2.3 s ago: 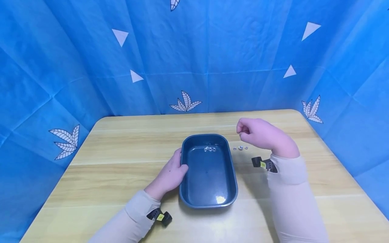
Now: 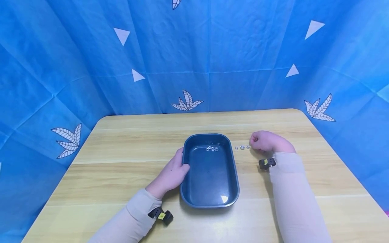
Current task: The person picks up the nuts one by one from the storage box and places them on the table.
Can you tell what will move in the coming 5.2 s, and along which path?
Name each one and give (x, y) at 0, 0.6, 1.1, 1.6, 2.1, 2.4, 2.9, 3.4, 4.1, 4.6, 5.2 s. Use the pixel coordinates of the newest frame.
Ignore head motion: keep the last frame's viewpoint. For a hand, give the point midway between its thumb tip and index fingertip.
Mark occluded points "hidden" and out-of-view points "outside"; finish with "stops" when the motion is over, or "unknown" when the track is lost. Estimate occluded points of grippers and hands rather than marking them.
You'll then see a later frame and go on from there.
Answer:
right hand: (254, 147) (251, 146) (250, 146) (249, 142) (245, 138) (239, 138) (234, 136) (230, 135) (222, 138) (213, 141) (205, 139)

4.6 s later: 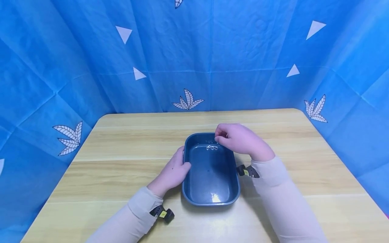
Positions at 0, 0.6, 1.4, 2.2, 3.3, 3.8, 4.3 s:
right hand: (214, 139) (205, 138) (201, 147) (204, 149) (207, 150) stops

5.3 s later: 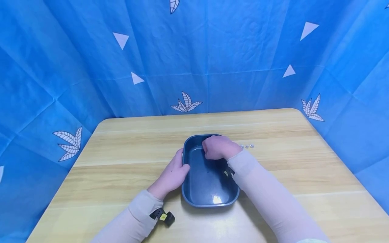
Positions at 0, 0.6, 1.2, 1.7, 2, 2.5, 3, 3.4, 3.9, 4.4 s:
small silver hex nut: hidden (205, 152) (204, 145) (207, 139) (208, 138) (214, 135) (225, 130) (242, 124) (252, 126) (256, 131)
right hand: (206, 154) (205, 153) (202, 146) (205, 141) (206, 140) (212, 137) (224, 131) (241, 125) (251, 127) (255, 132)

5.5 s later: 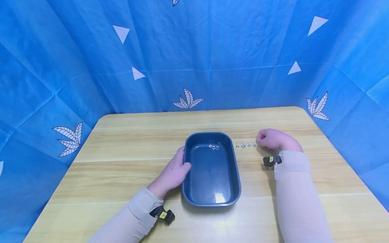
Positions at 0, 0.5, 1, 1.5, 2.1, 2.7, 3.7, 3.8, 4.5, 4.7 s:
right hand: (258, 143) (256, 144) (256, 145) (256, 141) (253, 135) (244, 130) (227, 130) (226, 129) (211, 133) (209, 134)

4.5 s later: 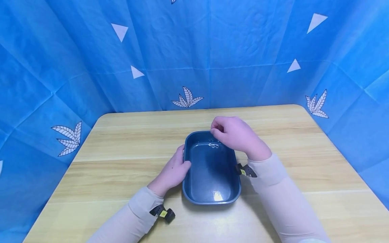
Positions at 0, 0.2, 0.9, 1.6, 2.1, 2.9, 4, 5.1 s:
right hand: (210, 132) (208, 133) (204, 135) (205, 148) (207, 151) (211, 150) (210, 155) (206, 149)

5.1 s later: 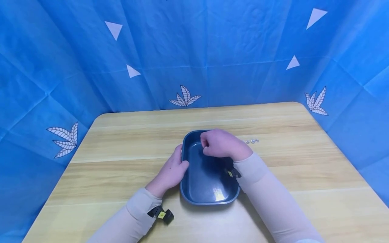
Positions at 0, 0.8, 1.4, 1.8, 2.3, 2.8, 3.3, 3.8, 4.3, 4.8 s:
silver hex nut: (205, 148) (206, 144) (213, 139) (219, 136) (229, 132) (236, 130) (243, 131) (253, 134) (260, 136) (261, 140)
right hand: (204, 149) (206, 147) (213, 141) (218, 138) (227, 133) (235, 131) (244, 132) (253, 134) (260, 136) (263, 139)

